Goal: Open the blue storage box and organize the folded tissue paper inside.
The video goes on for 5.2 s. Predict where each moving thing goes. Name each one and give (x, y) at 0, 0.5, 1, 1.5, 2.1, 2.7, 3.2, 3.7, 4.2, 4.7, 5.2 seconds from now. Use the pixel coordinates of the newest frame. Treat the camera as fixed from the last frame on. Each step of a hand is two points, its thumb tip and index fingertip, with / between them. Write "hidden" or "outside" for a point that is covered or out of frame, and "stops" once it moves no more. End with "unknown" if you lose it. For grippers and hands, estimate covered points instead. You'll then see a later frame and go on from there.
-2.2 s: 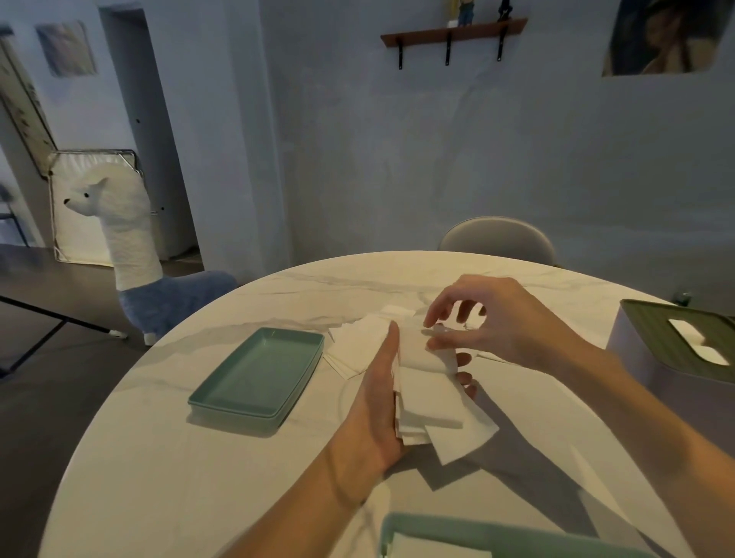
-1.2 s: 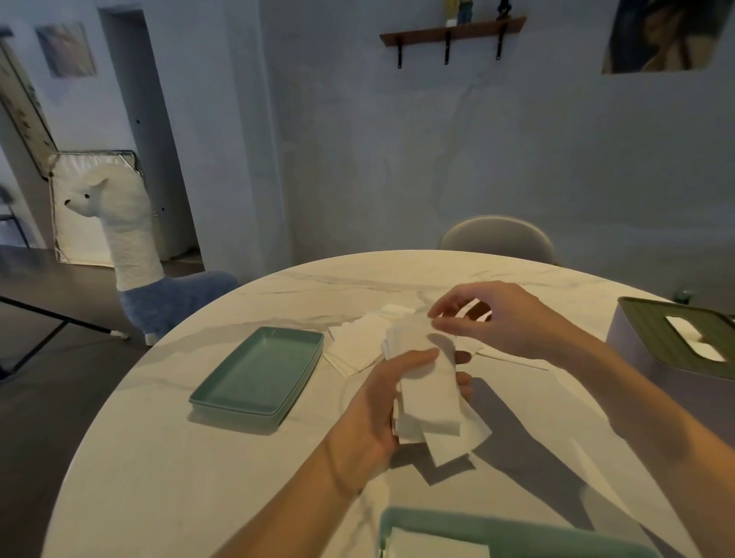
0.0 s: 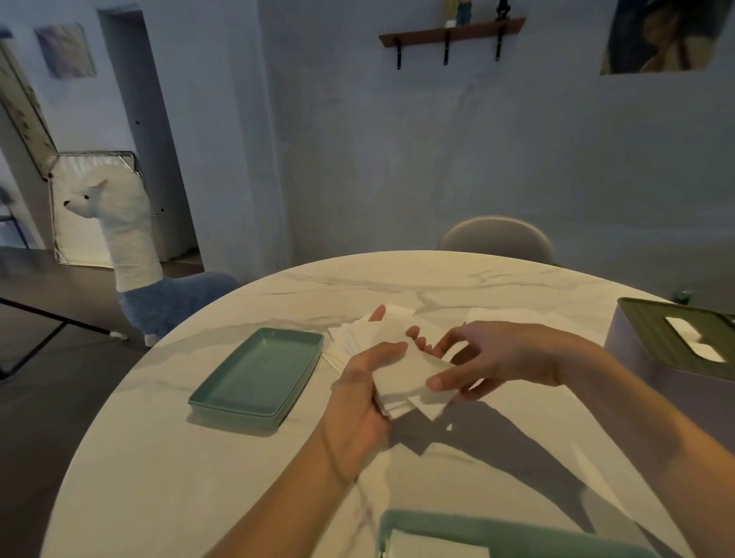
stack of folded white tissues: (402, 374) (383, 359) (423, 395) (421, 405) (424, 406) (472, 380) (469, 392) (466, 386) (460, 391) (492, 373) outside
left hand: (415, 353)/(401, 307) (372, 337)/(360, 309) (387, 324)/(436, 338) (395, 320)/(440, 345) (435, 327)/(475, 366) (459, 399)/(449, 375) (442, 345)/(449, 354) (472, 391)/(455, 361) (445, 402)/(438, 377) (488, 399)/(476, 371) outside
right hand: (425, 380)/(430, 364) (458, 321)/(462, 322) (408, 343)/(409, 338) (403, 372)/(406, 342) (420, 371)/(415, 334) (488, 395)/(489, 369) (466, 405)/(493, 331) (497, 390)/(493, 352) (502, 415)/(494, 383) (566, 387)/(527, 360) (622, 539)/(608, 524)

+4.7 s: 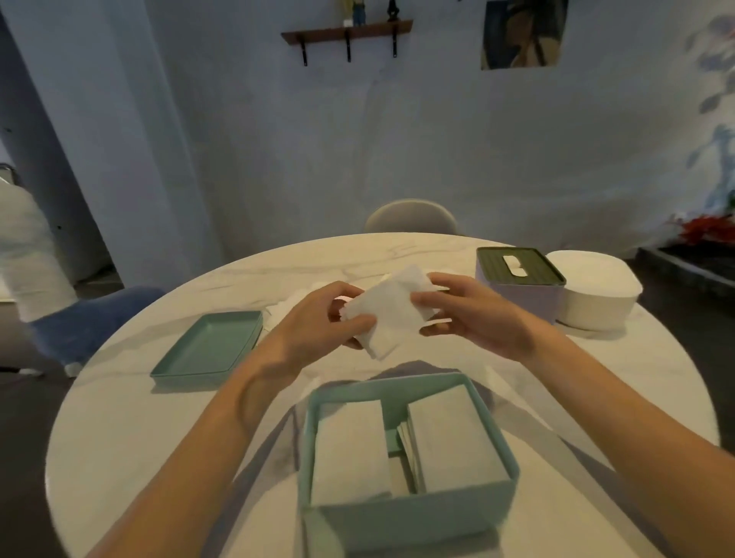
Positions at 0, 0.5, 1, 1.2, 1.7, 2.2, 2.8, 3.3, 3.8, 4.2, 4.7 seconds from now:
stack of folded white tissues: (390, 311) (452, 419) (457, 433) (458, 434) (454, 414) stops
stack of folded white tissues: (301, 300) (301, 300) (301, 300) (301, 300) (333, 304) (326, 303) (291, 286) (331, 300) (332, 295) (344, 306) (375, 315)
left hand: (374, 316)/(368, 302) (453, 424)/(403, 383) (476, 471)/(417, 405) (471, 453)/(416, 391) (323, 312)/(310, 298) (312, 309)/(304, 294) (279, 281)/(300, 282) (302, 273)/(340, 278) (319, 285)/(347, 285) (355, 299)/(357, 296) (364, 292)/(362, 295)
right hand: (417, 298)/(401, 291) (434, 361)/(437, 364) (431, 395)/(455, 368) (431, 394)/(455, 371) (348, 327)/(354, 301) (348, 301)/(335, 300) (362, 238)/(356, 249) (333, 267)/(336, 267) (337, 250)/(334, 252) (342, 289)/(340, 269) (385, 318)/(389, 291)

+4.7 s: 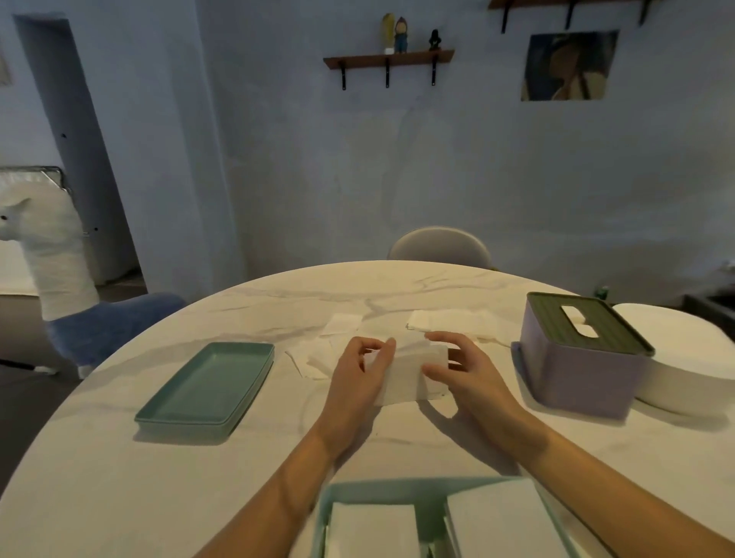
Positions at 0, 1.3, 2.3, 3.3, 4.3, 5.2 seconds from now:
stack of folded white tissues: (408, 370) (400, 378) (272, 341) (335, 341) (331, 350) (347, 360)
left hand: (395, 339)/(392, 340) (372, 333)/(378, 342) (278, 320)/(289, 323) (302, 306)/(346, 312) (326, 330)/(344, 328) (360, 354)/(385, 356)
right hand: (418, 373)/(425, 339) (406, 382)/(412, 335) (333, 365)/(328, 349) (348, 286)/(349, 310) (355, 296)/(362, 299) (372, 252)/(371, 247)

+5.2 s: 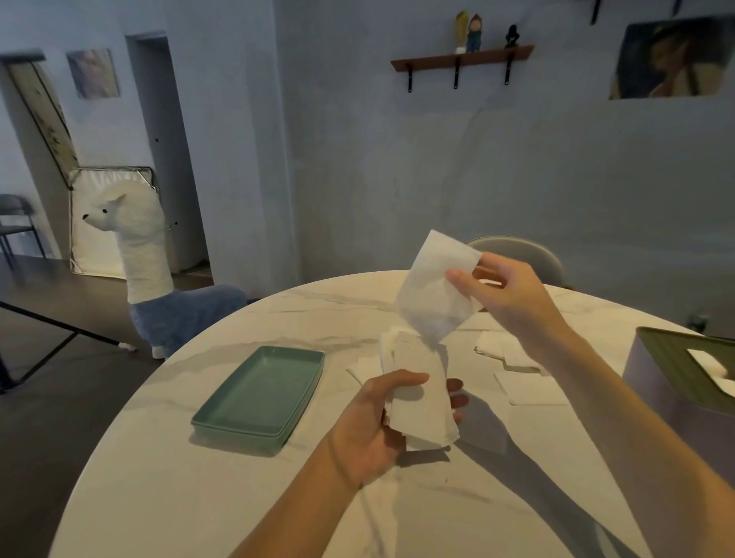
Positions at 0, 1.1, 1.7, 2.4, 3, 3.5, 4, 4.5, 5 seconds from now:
stack of folded white tissues: (418, 391) (410, 385) (375, 375) (410, 398) (471, 413) (457, 414) (459, 423) (469, 420) (466, 424)
left hand: (431, 383)/(457, 388) (376, 328)/(428, 343) (379, 345)/(404, 354) (403, 333)/(448, 360) (468, 385)/(454, 375) (429, 361)/(427, 365) (411, 353)/(414, 372) (423, 360)/(420, 369) (423, 364)/(432, 376)
right hand: (451, 268)/(449, 261) (406, 347)/(408, 335) (465, 433)/(473, 394) (402, 379)/(398, 328) (486, 420)/(490, 383) (452, 432)/(483, 353) (445, 424)/(480, 352) (464, 433)/(486, 360) (453, 430)/(475, 357)

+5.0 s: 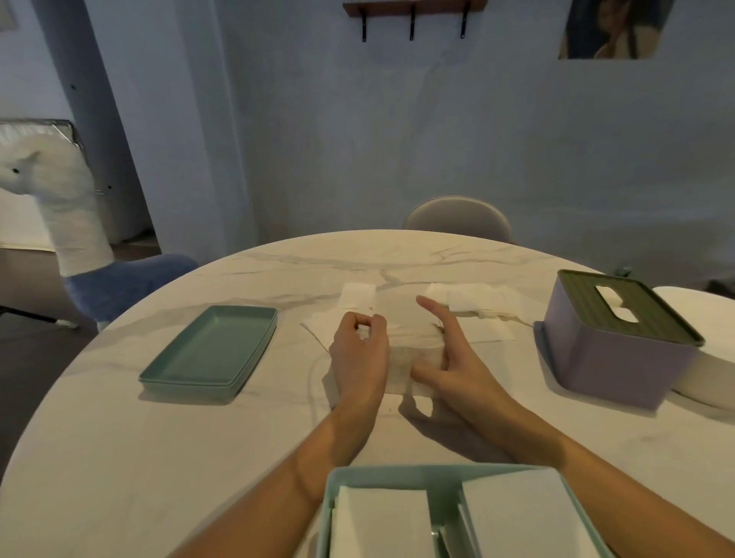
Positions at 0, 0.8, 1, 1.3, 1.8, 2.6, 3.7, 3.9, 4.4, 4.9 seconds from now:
stack of folded white tissues: (410, 362) (408, 364) (409, 366) (409, 355) (411, 340) (397, 485) (393, 504) (400, 493) stops
small bunch of folded white tissues: (320, 328) (320, 328) (320, 328) (320, 328) (320, 328) (320, 328) (320, 328) (320, 328) (329, 331) (345, 338)
left hand: (371, 311)/(379, 322) (388, 320)/(392, 334) (401, 317)/(405, 333) (398, 358)/(398, 333) (397, 356)/(393, 328) outside/(359, 472) outside/(362, 479) (320, 390)/(317, 387) (291, 339)/(295, 321) (323, 340)/(337, 320)
right hand: (395, 364)/(415, 300) (430, 361)/(424, 317) (435, 373)/(419, 327) (442, 356)/(428, 323) (447, 351)/(443, 326) (395, 465)/(391, 433) (394, 534)/(430, 501) (395, 386)/(414, 374) (360, 348)/(338, 321) (364, 334)/(352, 322)

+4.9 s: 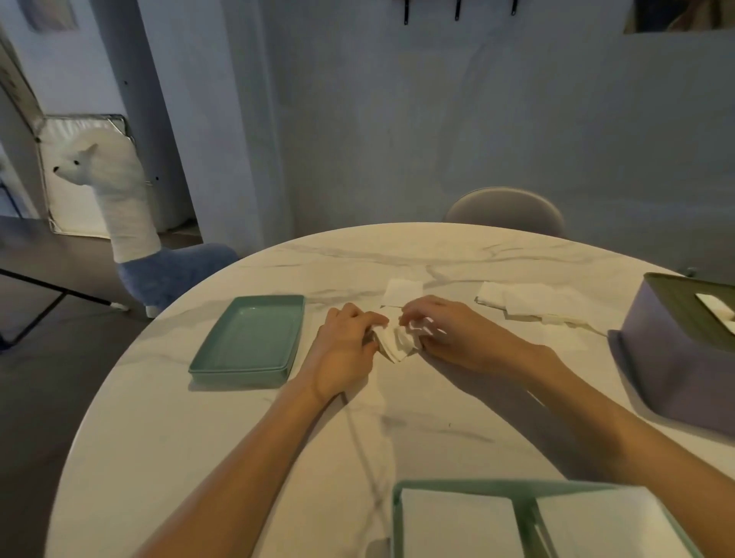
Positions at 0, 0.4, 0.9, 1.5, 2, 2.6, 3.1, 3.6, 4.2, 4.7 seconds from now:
small bunch of folded white tissues: (395, 339) (400, 337) (403, 303) (374, 327) (400, 347) (402, 348) (399, 322) (393, 333) (408, 342) (401, 337)
left hand: (371, 340)/(385, 320) (383, 329)/(382, 323) (389, 290)/(378, 282) (346, 281)/(383, 287) (377, 293)/(426, 306) (400, 288)/(438, 313) (399, 299)/(395, 291) (363, 283)/(414, 303) (376, 293)/(410, 304) (383, 304)/(426, 315)
right hand: (415, 335)/(402, 322) (424, 350)/(413, 325) (411, 284)/(409, 288) (432, 259)/(427, 253) (396, 288)/(391, 302) (403, 305)/(413, 306) (413, 290)/(418, 292) (396, 302)/(408, 312) (404, 292)/(398, 293) (408, 277)/(403, 277)

